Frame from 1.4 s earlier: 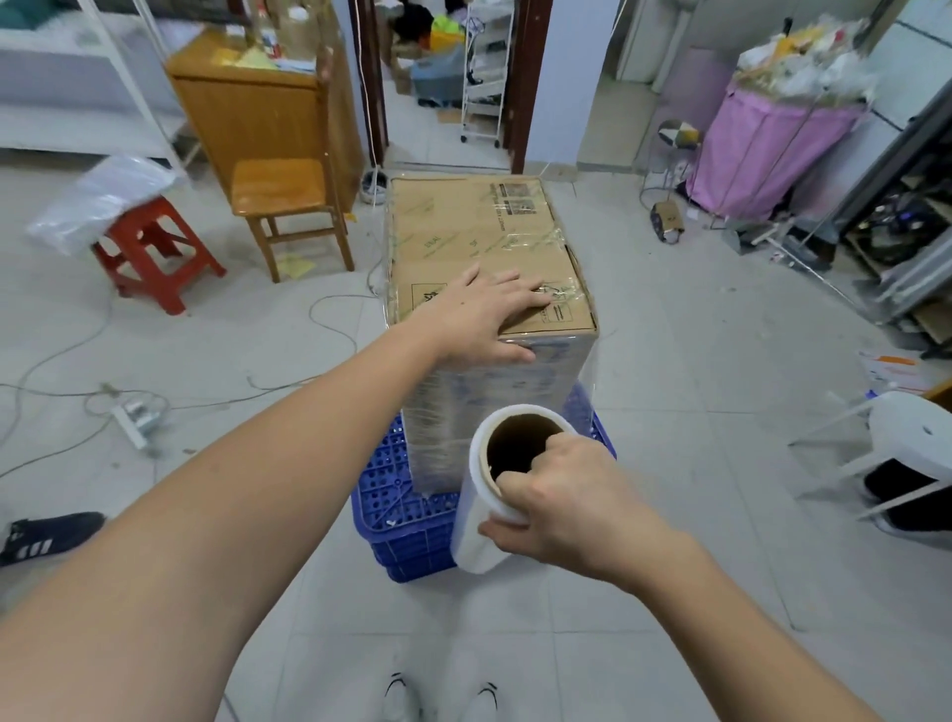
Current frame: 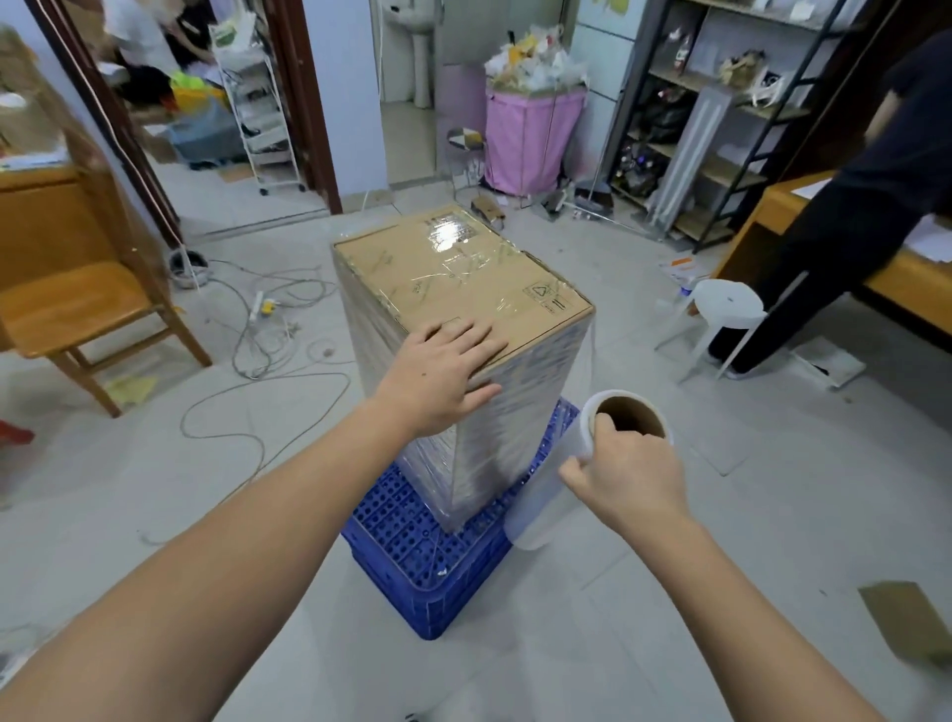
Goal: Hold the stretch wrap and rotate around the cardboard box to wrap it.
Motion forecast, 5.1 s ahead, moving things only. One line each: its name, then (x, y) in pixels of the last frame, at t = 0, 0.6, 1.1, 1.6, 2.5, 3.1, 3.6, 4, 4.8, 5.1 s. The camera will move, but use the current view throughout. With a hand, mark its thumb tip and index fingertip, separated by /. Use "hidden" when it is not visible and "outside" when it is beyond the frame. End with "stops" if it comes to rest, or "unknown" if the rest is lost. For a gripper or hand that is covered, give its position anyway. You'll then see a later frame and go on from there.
roll of clear stretch wrap: (580, 464) (541, 515) (479, 517) (493, 498) (434, 475) (346, 468) (342, 457) (340, 425) (280, 388) (289, 378)
left hand: (497, 382)/(497, 335) (501, 375)/(503, 330) (501, 375)/(499, 336) (490, 410)/(509, 329) (486, 395)/(522, 327) (485, 406)/(519, 333) (453, 388)/(513, 332) (402, 341)/(465, 299) (418, 341)/(470, 306) (419, 340)/(470, 306)
right hand: (572, 447)/(605, 451) (547, 553)/(585, 530) (473, 555)/(501, 523) (450, 535)/(501, 513) (426, 483)/(449, 496) (332, 490)/(348, 487) (306, 469)/(329, 465) (330, 399)/(340, 428) (266, 392)/(269, 408) (271, 383)/(280, 393)

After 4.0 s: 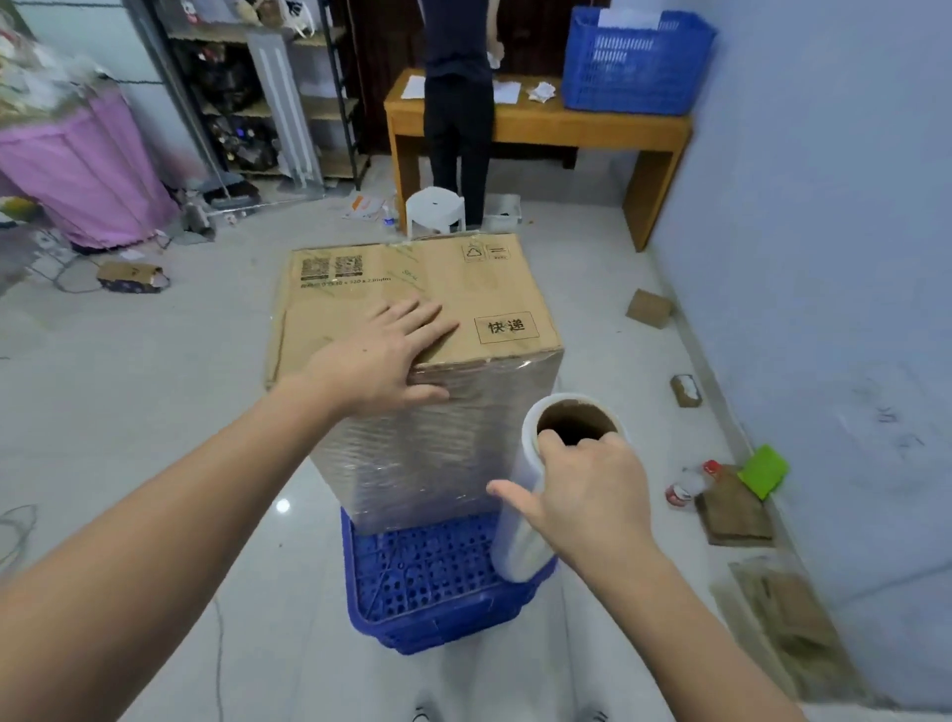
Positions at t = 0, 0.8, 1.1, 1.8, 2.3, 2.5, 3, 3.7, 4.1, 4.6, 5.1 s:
roll of clear stretch wrap: (546, 485) (457, 531) (435, 520) (400, 515) (336, 499) (339, 509) (334, 529) (294, 537) (294, 530) (261, 487) (238, 493)
left hand: (452, 392)/(457, 311) (464, 377)/(466, 313) (464, 377)/(466, 312) (461, 391)/(466, 319) (394, 387)/(433, 331) (397, 387)/(434, 337) (408, 385)/(443, 338) (413, 388)/(448, 341) (394, 383)/(418, 365) (273, 418)/(380, 367) (280, 422)/(379, 373)
right hand: (492, 488)/(557, 484) (438, 555)/(489, 550) (416, 550)/(459, 536) (357, 491)/(402, 492) (287, 455)/(350, 481) (327, 473)/(348, 500) (332, 518)/(347, 542) (270, 546)/(295, 540) (285, 520)/(293, 535) (252, 434)/(298, 495) (247, 492)/(223, 519)

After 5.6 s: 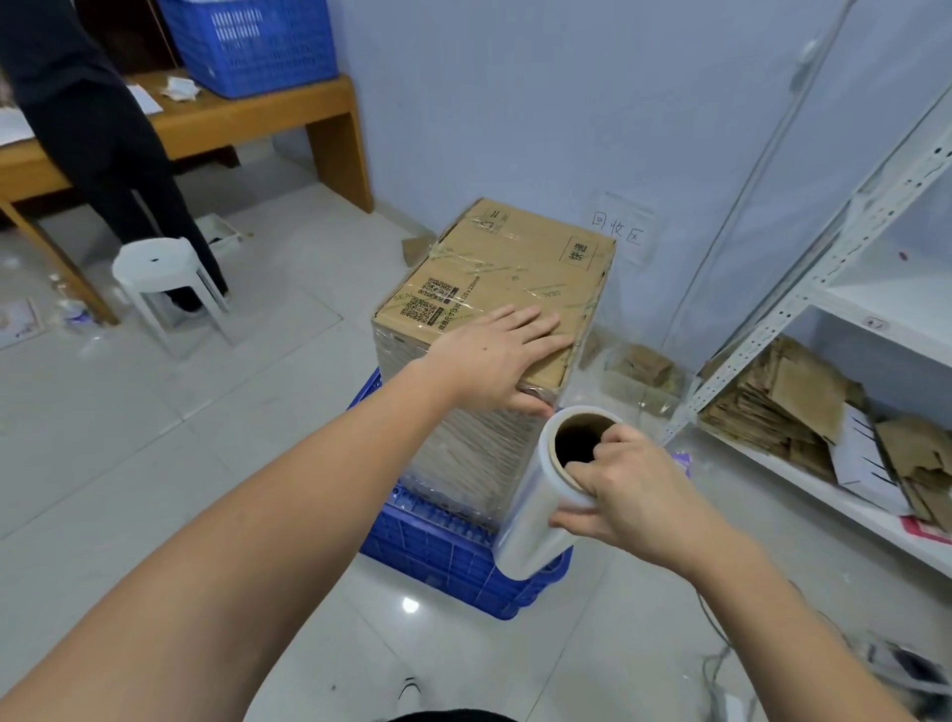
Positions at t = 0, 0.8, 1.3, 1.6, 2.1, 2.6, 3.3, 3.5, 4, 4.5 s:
roll of clear stretch wrap: (553, 488) (539, 476) (517, 469) (492, 471) (402, 460) (411, 470) (407, 451) (416, 461) (322, 424) (312, 409)
left hand: (555, 409)/(568, 330) (526, 420)/(560, 338) (479, 390)/(530, 322) (485, 386)/(531, 322) (487, 392)/(533, 328) (480, 394)/(527, 325) (422, 361)/(478, 332) stops
right hand: (553, 523)/(592, 504) (509, 446)/(560, 458) (504, 424)/(550, 465) (480, 478)/(509, 491) (392, 474)/(420, 479) (395, 487)/(411, 470) (390, 447)/(394, 477) (401, 463)/(414, 490) (309, 450)/(316, 464) (292, 431)/(302, 424)

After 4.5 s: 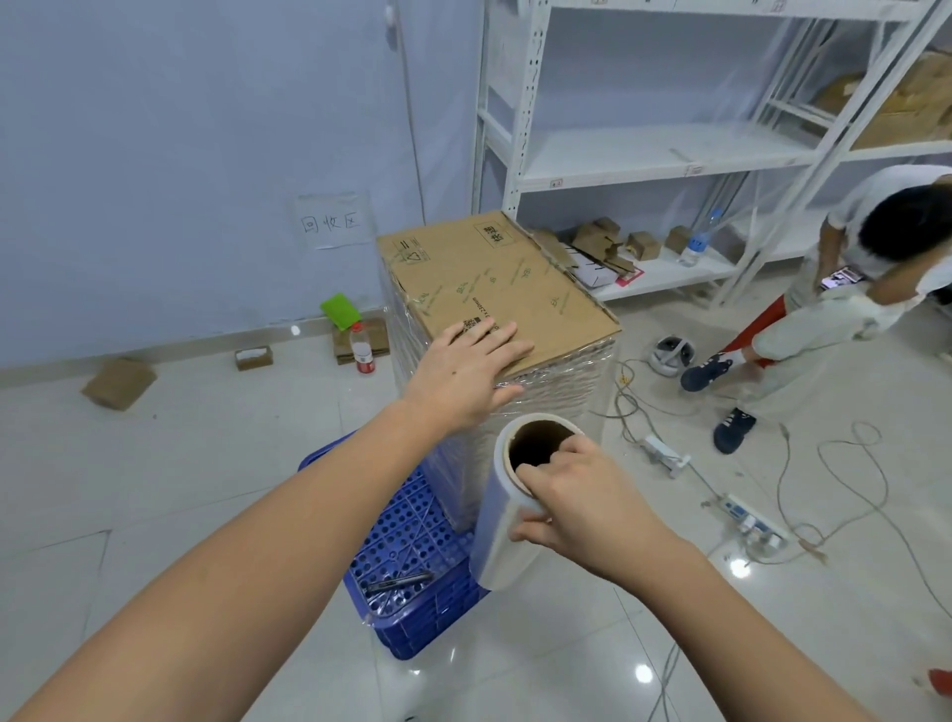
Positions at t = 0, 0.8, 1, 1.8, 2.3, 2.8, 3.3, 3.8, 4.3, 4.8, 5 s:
roll of clear stretch wrap: (521, 496) (498, 460) (497, 463) (434, 464) (419, 462) (414, 441) (395, 424) (339, 376) (331, 368) (336, 349) (337, 355)
left hand: (525, 380)/(528, 332) (455, 409)/(525, 338) (462, 405)/(524, 336) (483, 410)/(536, 339) (481, 414)/(532, 340) (425, 356)/(502, 319) (438, 340)/(496, 307) (434, 344)/(493, 310) (433, 346)/(491, 310) (407, 327)/(473, 309) (391, 305)/(456, 289)
right hand: (518, 532)/(546, 505) (482, 454)/(515, 455) (467, 438)/(522, 465) (417, 487)/(450, 486) (389, 448)/(440, 456) (441, 414)/(449, 434) (421, 397)/(423, 431) (326, 387)/(332, 380) (326, 338)/(345, 351) (345, 334)/(331, 353) (355, 341)/(348, 355)

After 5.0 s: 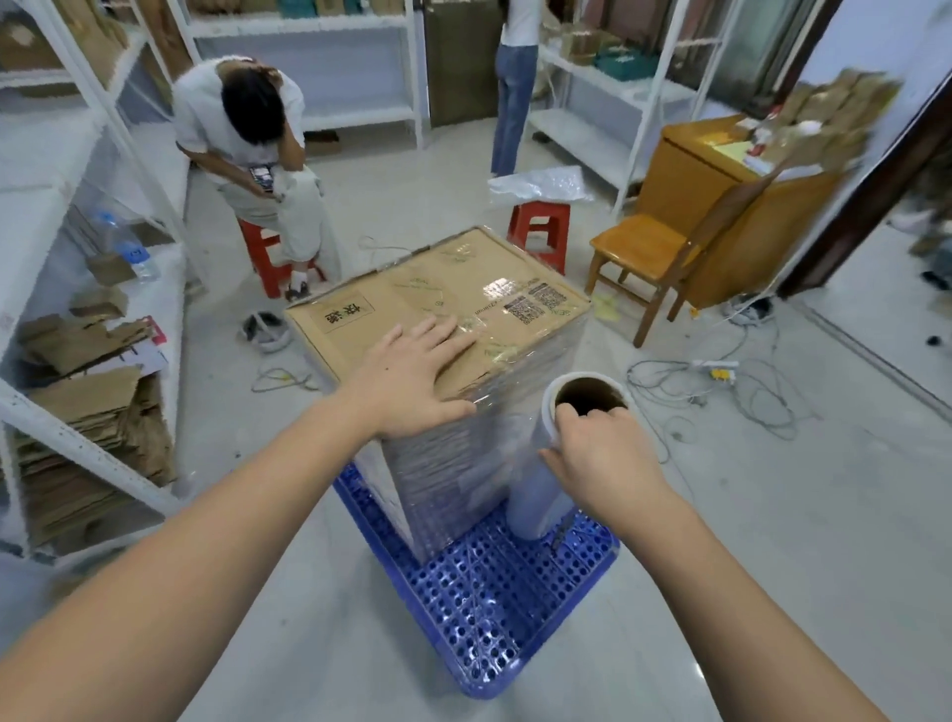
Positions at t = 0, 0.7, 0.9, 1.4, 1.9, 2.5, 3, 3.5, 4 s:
roll of clear stretch wrap: (559, 451) (513, 487) (492, 498) (496, 499) (466, 491) (462, 496) (389, 529) (375, 531) (380, 504)
left hand: (480, 399)/(476, 322) (482, 386)/(476, 324) (483, 390)/(476, 327) (482, 391)/(473, 328) (448, 439)/(477, 358) (388, 466)/(444, 377) (397, 466)/(448, 378) (401, 462)/(449, 373) (400, 459)/(449, 368)
right hand: (537, 434)/(567, 432) (501, 486)/(555, 476) (493, 523)/(542, 499) (451, 504)/(498, 481) (430, 467)/(494, 483) (439, 476)/(496, 493) (384, 560)/(419, 545) (356, 495)/(397, 494) (371, 443)/(418, 476)

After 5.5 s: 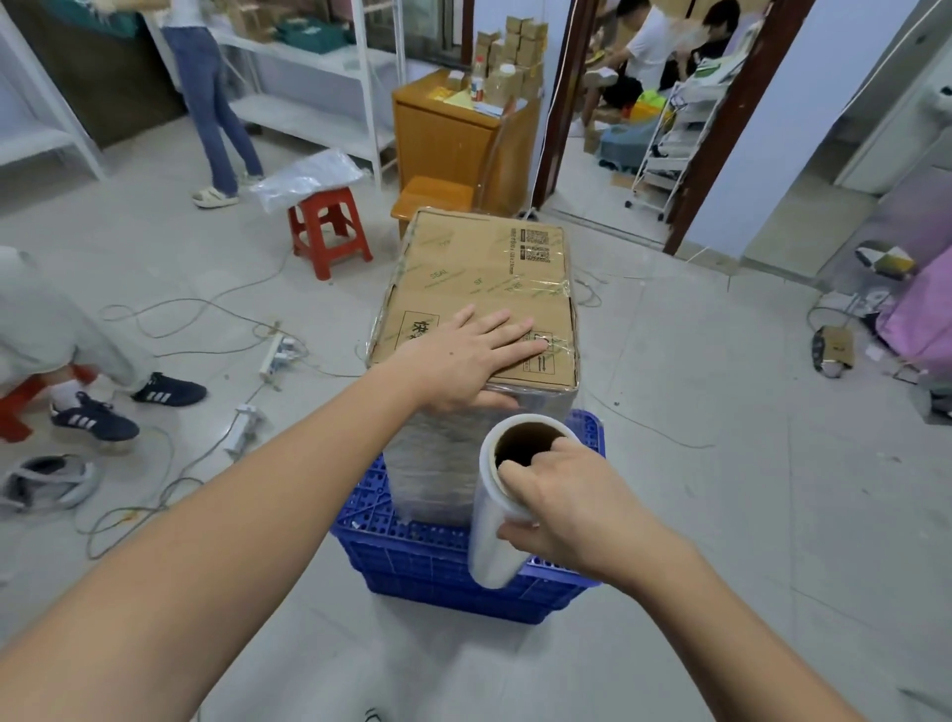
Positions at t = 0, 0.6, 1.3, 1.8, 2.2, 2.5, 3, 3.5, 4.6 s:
roll of clear stretch wrap: (510, 497) (493, 506) (468, 487) (405, 516) (358, 502) (352, 493) (349, 470) (332, 471) (257, 435)
left hand: (521, 402)/(543, 336) (512, 400)/(534, 331) (439, 386)/(482, 342) (470, 388)/(505, 350) (453, 390)/(486, 352) (450, 387)/(484, 350) (446, 390)/(481, 354) (366, 409)/(450, 369) (370, 405)/(457, 360)
right hand: (496, 523)/(525, 497) (482, 520)/(501, 524) (446, 452)/(497, 489) (393, 542)/(419, 531) (341, 522)/(368, 525) (331, 520)/(347, 506) (312, 485)/(330, 489) (328, 434)/(351, 475) (237, 423)/(245, 430)

